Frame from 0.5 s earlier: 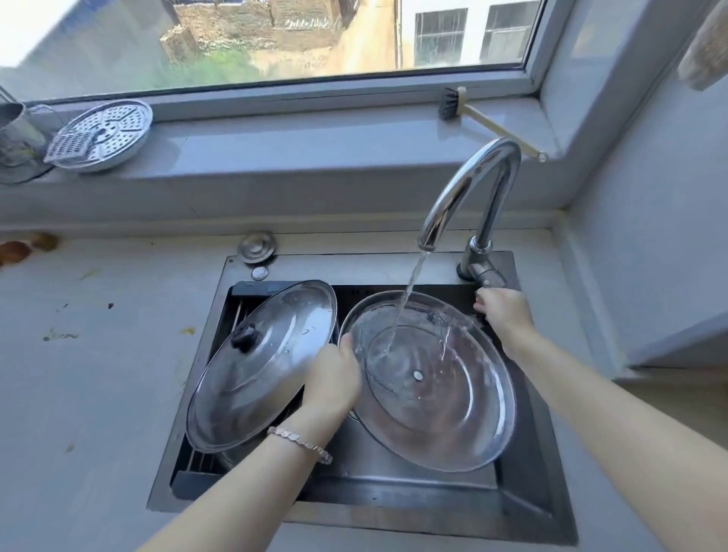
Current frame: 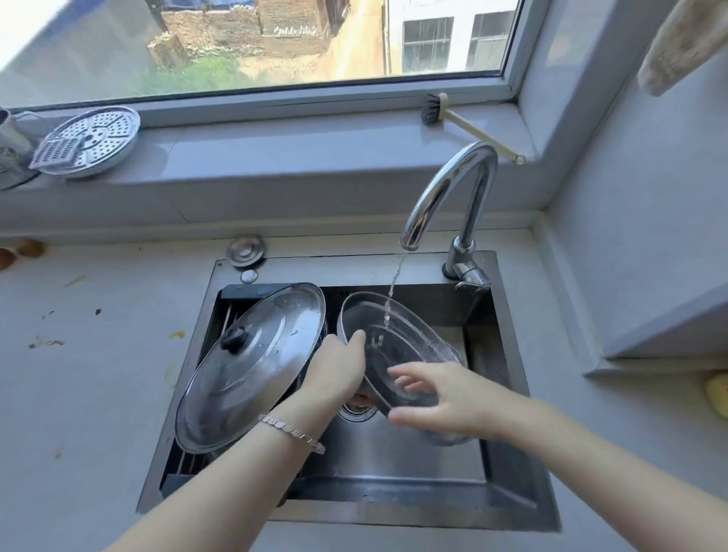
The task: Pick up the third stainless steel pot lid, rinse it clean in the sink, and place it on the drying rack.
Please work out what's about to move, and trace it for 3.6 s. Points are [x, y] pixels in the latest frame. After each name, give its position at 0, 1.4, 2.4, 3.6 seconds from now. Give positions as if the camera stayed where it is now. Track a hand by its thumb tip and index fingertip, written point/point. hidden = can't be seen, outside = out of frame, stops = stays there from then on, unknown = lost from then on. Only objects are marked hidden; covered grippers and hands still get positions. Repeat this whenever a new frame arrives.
steel pot lid with white knob: [404, 364] [297, 365] [206, 406] [196, 421]
steel pot lid with black knob: [250, 364] [192, 409] outside outside
left hand: [363, 325]/[358, 353] [178, 366]/[187, 363] [168, 409]/[175, 417] [154, 443]/[152, 441]
right hand: [384, 419]/[380, 372] [352, 282]/[328, 271] [231, 354]/[255, 353] [221, 374]/[244, 344]

